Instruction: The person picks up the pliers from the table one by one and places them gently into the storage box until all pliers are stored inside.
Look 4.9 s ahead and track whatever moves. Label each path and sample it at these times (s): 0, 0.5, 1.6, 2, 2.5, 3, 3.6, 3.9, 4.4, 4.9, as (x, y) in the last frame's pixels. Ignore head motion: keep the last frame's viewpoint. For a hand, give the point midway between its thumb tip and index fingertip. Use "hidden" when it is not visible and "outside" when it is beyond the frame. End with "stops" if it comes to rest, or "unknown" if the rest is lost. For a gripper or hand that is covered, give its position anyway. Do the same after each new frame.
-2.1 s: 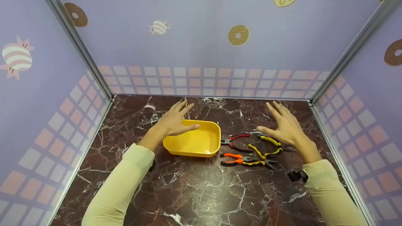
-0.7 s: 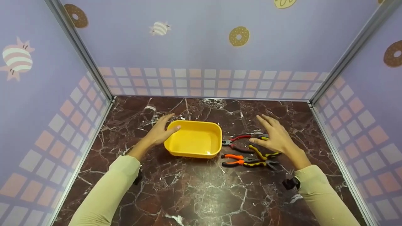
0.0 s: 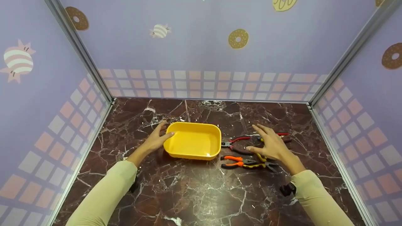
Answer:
left hand: (168, 124) (168, 129) (166, 131) stops
right hand: (247, 134) (244, 137) (234, 139) (235, 141) (236, 142) (236, 142) stops

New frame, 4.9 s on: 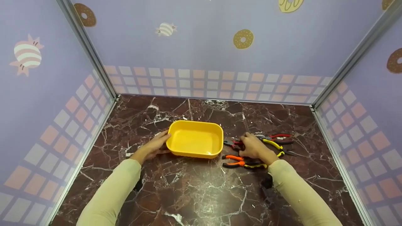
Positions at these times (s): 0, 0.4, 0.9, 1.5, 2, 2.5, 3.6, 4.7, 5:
red and black combination pliers: (237, 146) (239, 144) (240, 142) (242, 137) (241, 134) (234, 132) (226, 131) (220, 132) (218, 133)
right hand: (238, 145) (241, 146) (242, 141) (243, 135) (242, 132) (235, 131) (227, 129) (220, 131) (219, 131)

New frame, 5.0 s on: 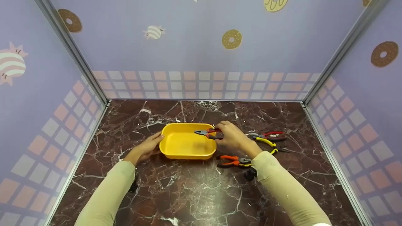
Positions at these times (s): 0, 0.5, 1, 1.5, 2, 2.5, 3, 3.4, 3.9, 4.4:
red and black combination pliers: (211, 134) (208, 135) (204, 137) (199, 140) (196, 142) (192, 143) (190, 145) (190, 145) (190, 147) (191, 148)
right hand: (212, 132) (209, 135) (205, 136) (201, 137) (197, 139) (194, 142) (191, 143) stops

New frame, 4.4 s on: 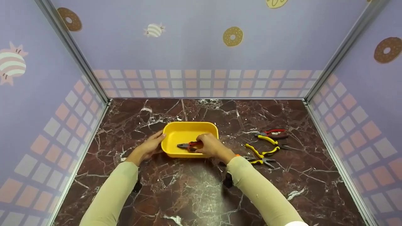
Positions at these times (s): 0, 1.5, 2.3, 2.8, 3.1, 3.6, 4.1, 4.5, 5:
right hand: (194, 144) (193, 145) (193, 144) (193, 143) (192, 141) (200, 138) (217, 134) (220, 132) (232, 128)

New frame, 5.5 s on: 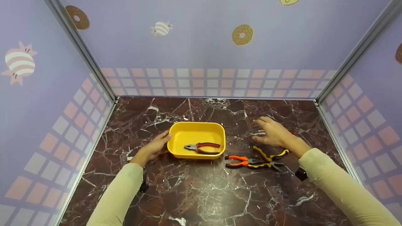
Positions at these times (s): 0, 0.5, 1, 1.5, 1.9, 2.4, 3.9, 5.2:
right hand: (250, 128) (258, 126) (264, 127) (269, 128) (274, 129) (278, 129) (281, 133) (280, 135)

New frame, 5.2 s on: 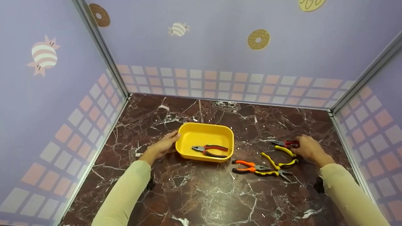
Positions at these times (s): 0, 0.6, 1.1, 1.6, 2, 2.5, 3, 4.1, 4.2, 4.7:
red and black long-nose pliers: (288, 144) (288, 144) (287, 145) (289, 144) (289, 144) (290, 144) (285, 142) (267, 136) (266, 136) (260, 135)
right hand: (290, 143) (290, 144) (289, 143) (289, 141) (289, 142) (290, 145) (284, 139) (267, 135) (266, 135) (261, 134)

